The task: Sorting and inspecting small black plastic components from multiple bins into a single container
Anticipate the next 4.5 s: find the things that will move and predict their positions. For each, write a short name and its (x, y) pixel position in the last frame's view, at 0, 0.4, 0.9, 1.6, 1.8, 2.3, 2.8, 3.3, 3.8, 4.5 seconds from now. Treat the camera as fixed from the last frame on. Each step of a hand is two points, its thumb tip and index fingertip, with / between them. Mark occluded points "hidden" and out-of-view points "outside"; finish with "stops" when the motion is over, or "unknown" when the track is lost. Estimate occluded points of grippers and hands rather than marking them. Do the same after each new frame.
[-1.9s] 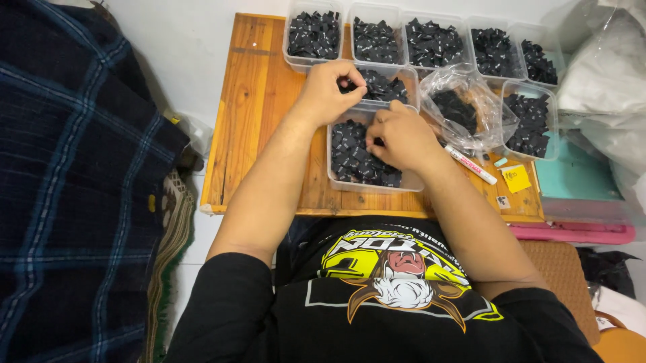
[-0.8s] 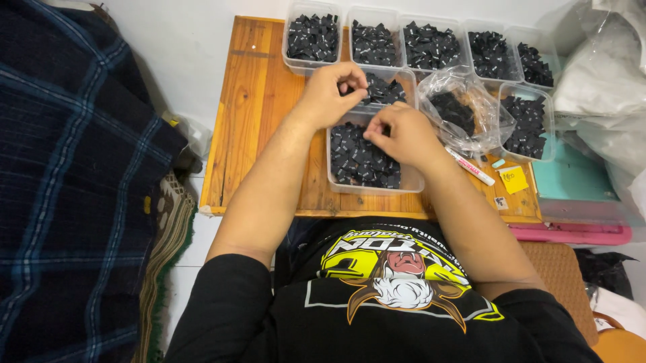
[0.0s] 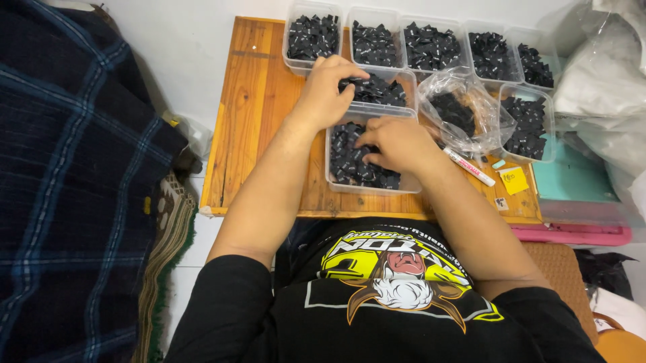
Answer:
small black tag: hidden (368, 118) (372, 114) (374, 106) (375, 107) (377, 107) (378, 109) (377, 112) hidden hidden
left hand: (353, 86)/(369, 78) (371, 106)/(367, 111) (373, 112)/(370, 110) (373, 105)/(372, 106) (373, 102)/(374, 103) (374, 105)/(374, 101) (374, 111)/(372, 105) (371, 106)/(371, 101) (366, 103)/(364, 94) (361, 89)/(363, 85)
right hand: (367, 160)/(357, 145) (370, 124)/(376, 125) (371, 126)/(376, 124) (367, 125)/(376, 118) (370, 122)/(377, 117) (375, 117)/(380, 113) (375, 120)/(381, 117) (374, 120)/(379, 117) (407, 96)/(406, 98) (461, 114)/(460, 121)

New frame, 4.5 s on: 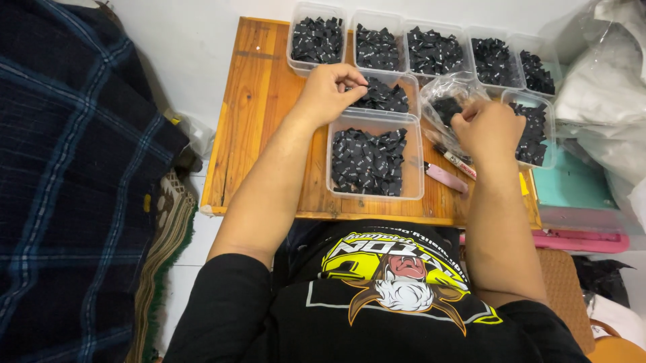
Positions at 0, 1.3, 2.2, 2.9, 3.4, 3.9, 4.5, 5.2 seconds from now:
small black tag: hidden (377, 132) (376, 115) (391, 107) hidden hidden hidden hidden
left hand: (365, 91)/(367, 87) (370, 132)/(378, 126) (375, 113)/(371, 113) (366, 118)/(377, 103) (362, 100)/(372, 89) (362, 105)/(374, 102) (378, 111)/(381, 107) (382, 110)/(385, 106)
right hand: (464, 118)/(463, 125) (377, 139)/(375, 135) (375, 124)/(380, 123) (393, 106)/(392, 110) (378, 118)/(384, 117) (383, 145)/(381, 152) (387, 123)/(389, 111) (392, 107)/(394, 103)

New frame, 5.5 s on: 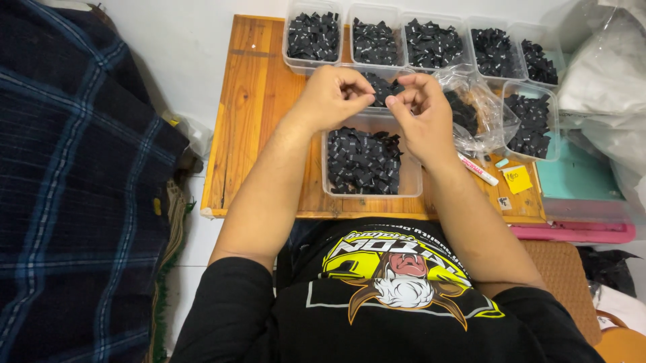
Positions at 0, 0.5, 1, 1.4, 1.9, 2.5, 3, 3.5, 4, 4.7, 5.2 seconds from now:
small black tag: hidden hidden (371, 130) (381, 113) (378, 109) (379, 112) (369, 97) hidden hidden hidden hidden
left hand: (374, 99)/(375, 100) (360, 91)/(360, 93) (372, 96)/(375, 99) (377, 121)/(379, 106) (372, 110)/(377, 98) (375, 117)/(379, 108) (366, 97)/(370, 92) (375, 106)/(374, 105) (359, 94)/(359, 95) (371, 115)/(374, 114) (374, 110)/(379, 98)
right hand: (390, 98)/(400, 82) (356, 164)/(366, 139) (374, 123)/(375, 127) (385, 118)/(385, 100) (379, 128)/(380, 97) (381, 122)/(389, 91) (376, 130)/(380, 97) (378, 119)/(385, 99) (365, 146)/(367, 131) (381, 123)/(383, 118) (382, 124)/(388, 112)

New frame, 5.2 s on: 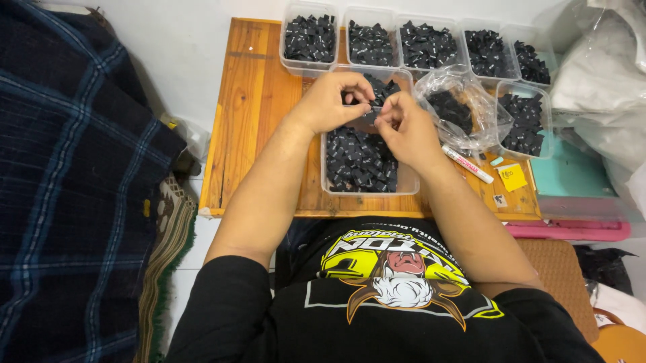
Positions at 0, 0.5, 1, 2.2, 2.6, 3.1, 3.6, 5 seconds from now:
small black tag: hidden hidden hidden (374, 118) (374, 113) (366, 97) (355, 77) hidden
left hand: (370, 110)/(374, 99) (368, 110)/(375, 97) (359, 88)/(365, 82) (373, 123)/(368, 116) (369, 116)/(367, 112) (368, 103)/(366, 98) (359, 83)/(361, 71) (362, 85)/(354, 88)
right hand: (378, 124)/(384, 113) (372, 126)/(378, 108) (366, 138)/(368, 135) (366, 124)/(374, 130) (371, 124)/(374, 122) (366, 131)/(372, 125) (359, 134)/(372, 138) (356, 167)/(364, 142)

